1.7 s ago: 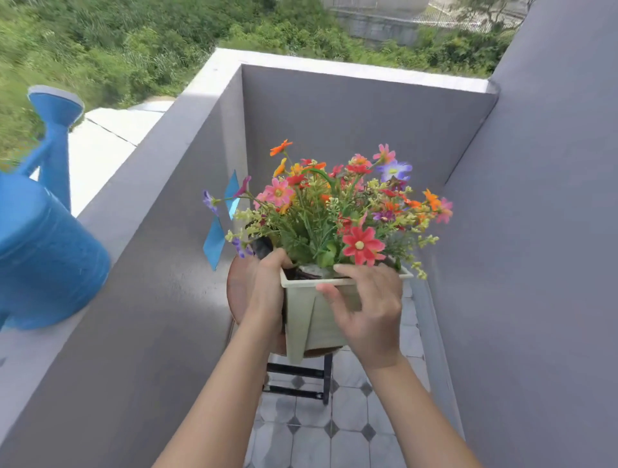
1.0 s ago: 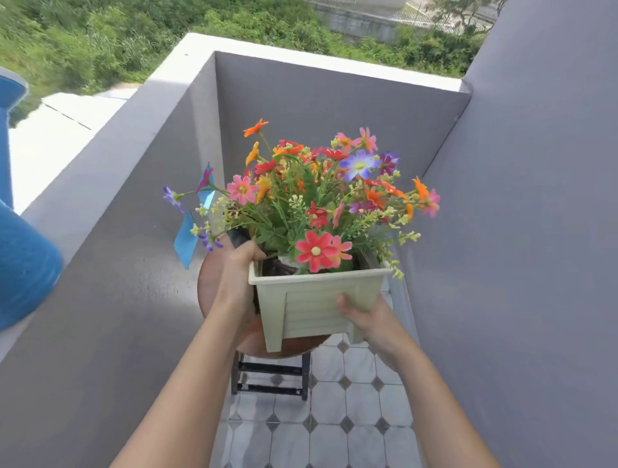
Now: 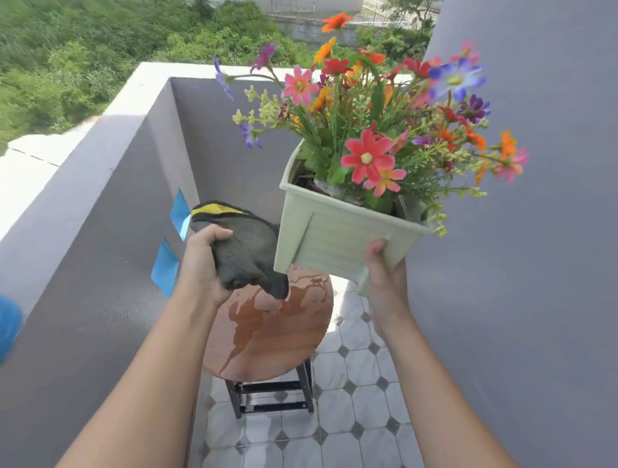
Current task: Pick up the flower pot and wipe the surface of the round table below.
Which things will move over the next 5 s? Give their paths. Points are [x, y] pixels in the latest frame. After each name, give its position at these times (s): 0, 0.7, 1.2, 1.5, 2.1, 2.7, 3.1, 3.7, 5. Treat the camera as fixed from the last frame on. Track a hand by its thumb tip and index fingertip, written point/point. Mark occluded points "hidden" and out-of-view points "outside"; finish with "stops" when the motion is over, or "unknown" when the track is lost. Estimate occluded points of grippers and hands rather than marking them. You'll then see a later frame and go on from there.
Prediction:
pale green flower pot with colorful flowers: [355, 188] [379, 174] [379, 169] [379, 163] [382, 162] [363, 163] [366, 158] [385, 151] [379, 155]
dark gray rag with yellow stripe: [241, 246] [247, 344] [288, 300] [275, 267] [198, 279] [201, 348] [254, 368] [316, 341] [288, 329]
left hand: [234, 229]/[241, 227] [246, 350]/[264, 339] [314, 305]/[315, 280] [296, 260]/[288, 242] [227, 266]/[198, 259] [238, 348]/[203, 332] [312, 416]/[270, 363] [314, 334]/[318, 328] [323, 324]/[308, 294]
right hand: [371, 238]/[369, 230] [390, 213]/[385, 207] [386, 207]/[384, 204] [380, 204]/[382, 199] [381, 204]/[381, 201] [367, 205]/[374, 196] [372, 202]/[381, 193] [389, 200]/[407, 188] [387, 202]/[397, 192]

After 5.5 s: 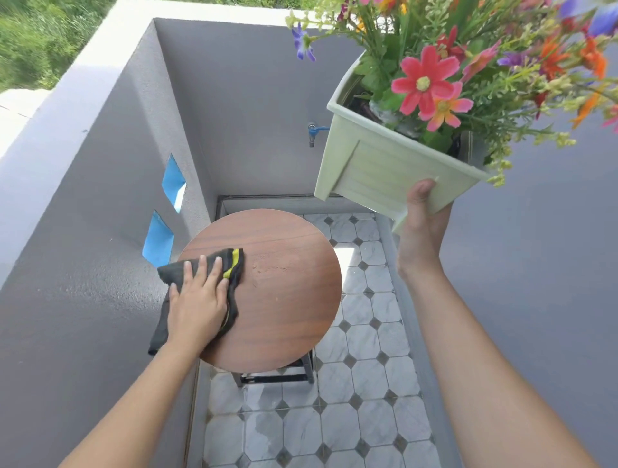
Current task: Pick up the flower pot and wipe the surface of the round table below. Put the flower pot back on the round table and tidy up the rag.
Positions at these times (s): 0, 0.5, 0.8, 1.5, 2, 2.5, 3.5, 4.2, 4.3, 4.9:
pale green flower pot with colorful flowers: [410, 122] [407, 122] [407, 124] [395, 132] [400, 131] [383, 140] [404, 140] [269, 220] [241, 236] [223, 295]
dark gray rag with yellow stripe: [198, 297] [271, 345] [207, 296] [237, 346] [266, 239] [234, 346] [299, 315] [157, 322] [152, 289] [169, 336]
left hand: [226, 274]/[220, 255] [301, 347]/[303, 328] [229, 278]/[228, 261] [255, 360]/[270, 342] [292, 241]/[300, 223] [254, 355]/[270, 337] [320, 327]/[335, 304] [152, 286]/[165, 290] [149, 254]/[158, 265] [187, 305]/[181, 321]
right hand: [420, 171]/[419, 168] [421, 174]/[430, 164] [416, 174]/[425, 163] [406, 182]/[406, 180] [406, 179]/[412, 173] [398, 187]/[397, 188] [412, 189]/[416, 180] [307, 249]/[313, 243] [291, 258]/[294, 249] [277, 287]/[282, 268]

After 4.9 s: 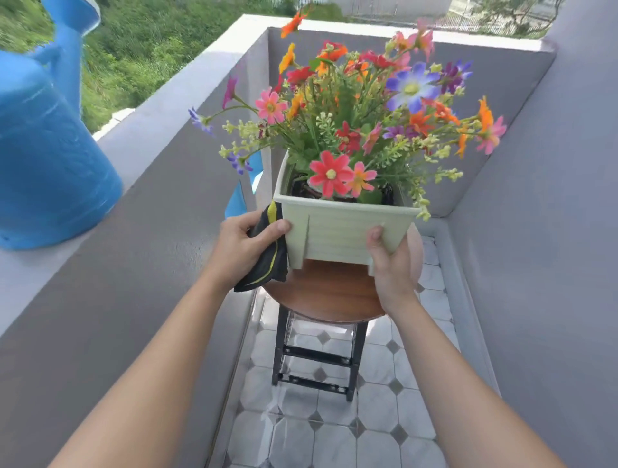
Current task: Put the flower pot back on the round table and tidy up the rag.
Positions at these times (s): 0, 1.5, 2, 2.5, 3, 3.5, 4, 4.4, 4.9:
pale green flower pot with colorful flowers: [346, 183] [359, 193] [380, 199] stops
dark gray rag with yellow stripe: [266, 249] [264, 273] [147, 213] outside outside outside [38, 93] [41, 98] [47, 100]
blue watering can: [46, 154] [46, 154] [46, 154] [46, 154] [46, 154] [46, 154] [46, 154] [46, 154] [54, 118]
left hand: [288, 221]/[276, 240] [273, 249]/[265, 270] [148, 167]/[115, 171] outside outside outside [29, 39]/[9, 37] [10, 13]/[41, 78] [19, 36]/[13, 88]
right hand: [368, 228]/[370, 219] [372, 248]/[393, 235] [202, 155]/[168, 163] outside outside outside/[86, 5] [89, 33]/[116, 67] [69, 30]/[57, 20] [93, 88]/[124, 79]

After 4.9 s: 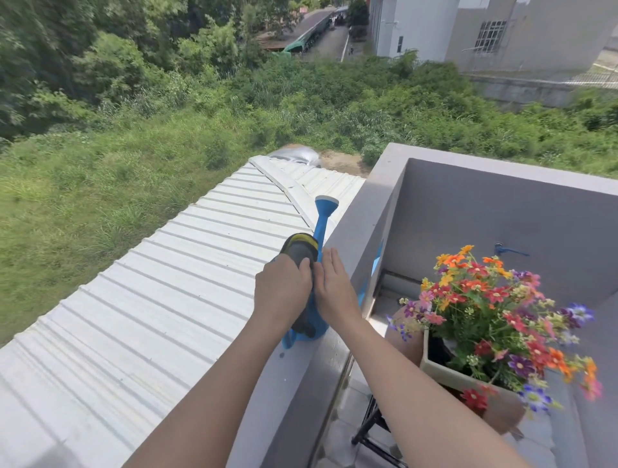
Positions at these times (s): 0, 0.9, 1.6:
dark gray rag with yellow stripe: [303, 280] outside [586, 464]
blue watering can: [313, 301] outside outside
left hand: [302, 253]/[289, 270] outside [583, 445]/[574, 458]
right hand: [316, 264]/[325, 248] outside [607, 459]/[609, 441]

